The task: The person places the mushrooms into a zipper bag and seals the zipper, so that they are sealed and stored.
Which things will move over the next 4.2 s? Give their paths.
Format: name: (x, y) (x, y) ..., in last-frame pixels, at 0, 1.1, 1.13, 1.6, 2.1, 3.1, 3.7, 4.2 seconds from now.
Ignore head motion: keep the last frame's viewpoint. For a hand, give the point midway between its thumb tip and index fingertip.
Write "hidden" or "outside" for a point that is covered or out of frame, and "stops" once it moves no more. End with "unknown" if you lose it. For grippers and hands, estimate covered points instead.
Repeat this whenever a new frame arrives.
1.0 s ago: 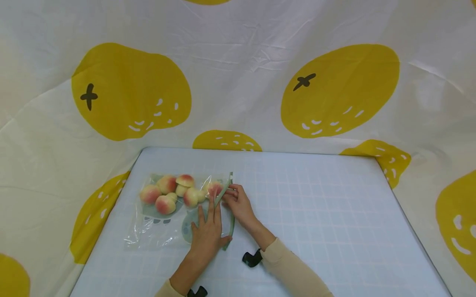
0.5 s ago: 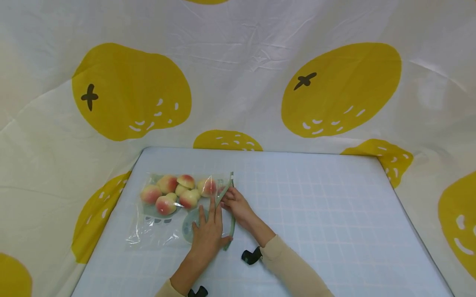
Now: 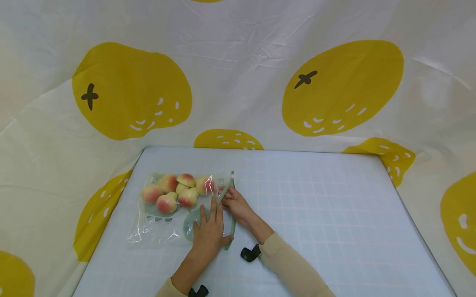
left hand: (226, 222) (226, 222) (226, 222) (228, 219) (223, 210) (227, 168) (234, 173) (231, 175)
right hand: (219, 196) (229, 196) (230, 196) (237, 196) (243, 197) (246, 192) (242, 183) (237, 179)

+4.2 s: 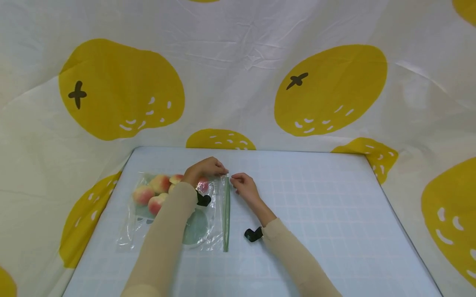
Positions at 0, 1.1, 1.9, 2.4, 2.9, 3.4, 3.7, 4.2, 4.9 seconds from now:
right hand: (230, 179) (228, 178) (228, 182) (228, 186) (227, 190) (227, 194) (226, 198) (226, 206) (226, 214)

